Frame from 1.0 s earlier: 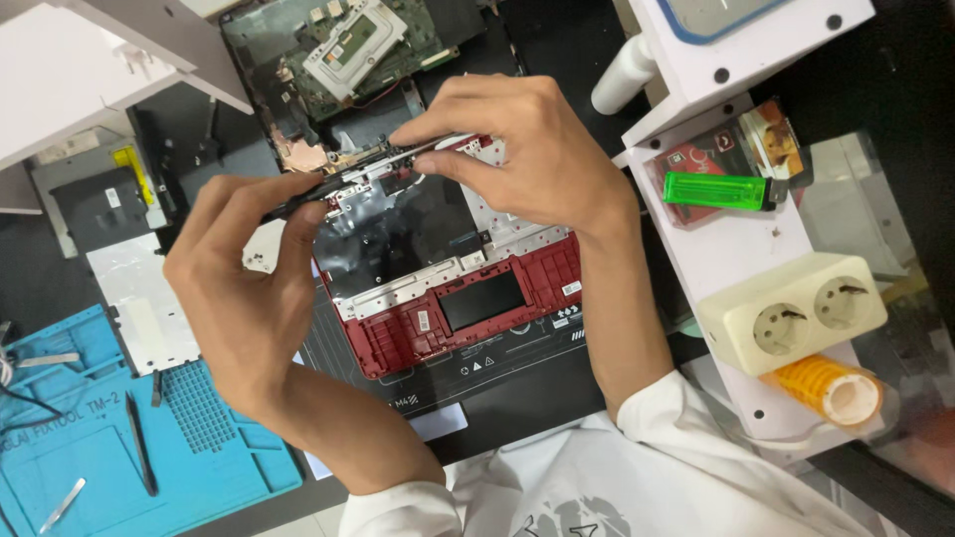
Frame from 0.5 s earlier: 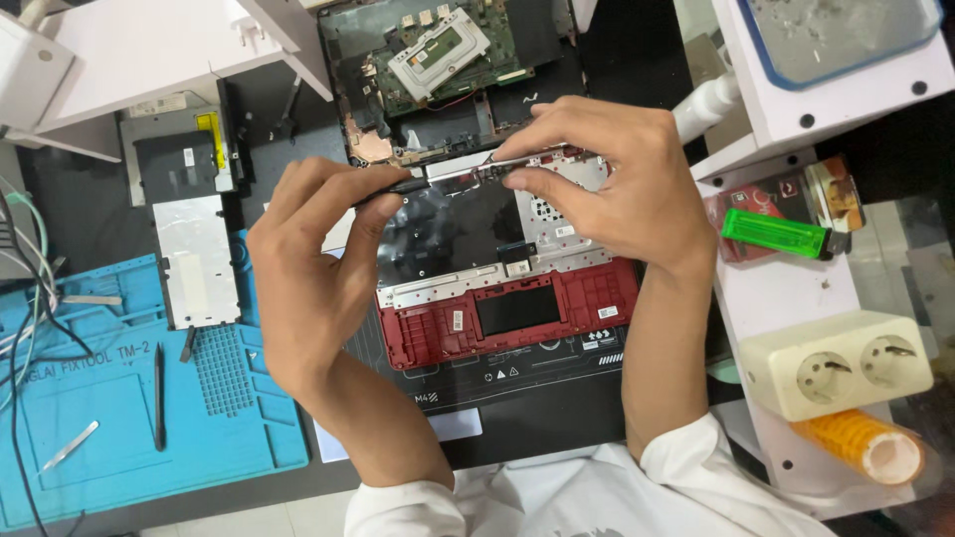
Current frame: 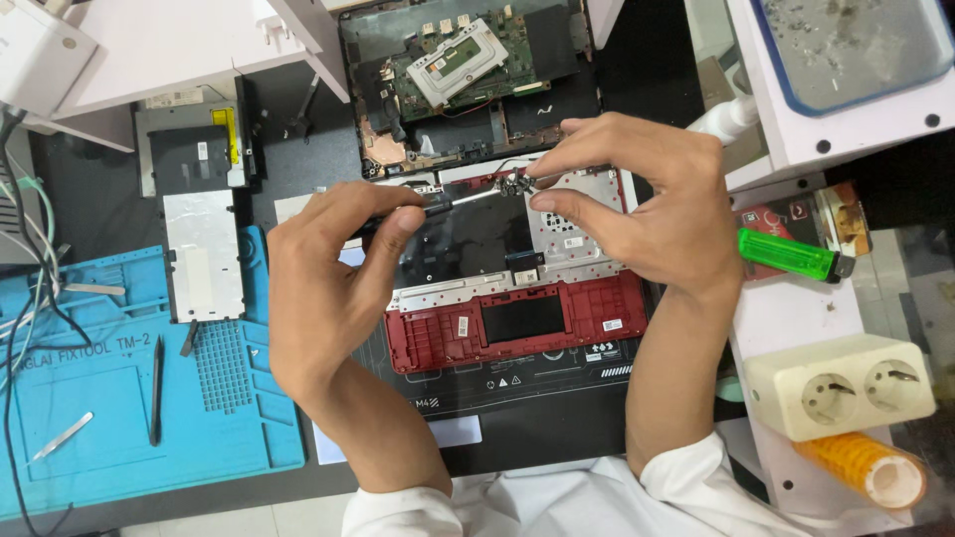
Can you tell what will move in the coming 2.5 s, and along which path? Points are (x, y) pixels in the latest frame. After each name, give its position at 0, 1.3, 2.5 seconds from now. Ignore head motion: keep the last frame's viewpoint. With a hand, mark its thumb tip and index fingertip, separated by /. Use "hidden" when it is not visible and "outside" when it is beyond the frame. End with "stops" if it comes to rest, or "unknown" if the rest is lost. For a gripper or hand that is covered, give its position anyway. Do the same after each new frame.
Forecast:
black-handled screwdriver: (430, 209) (438, 217) (442, 190)
small metal laptop hinge: (516, 183) (508, 192) (590, 135)
left hand: (418, 210)/(414, 193) (436, 228)/(416, 209) (421, 202)/(401, 186)
right hand: (540, 194)/(546, 163) (525, 205)/(526, 177) (625, 112)/(630, 106)

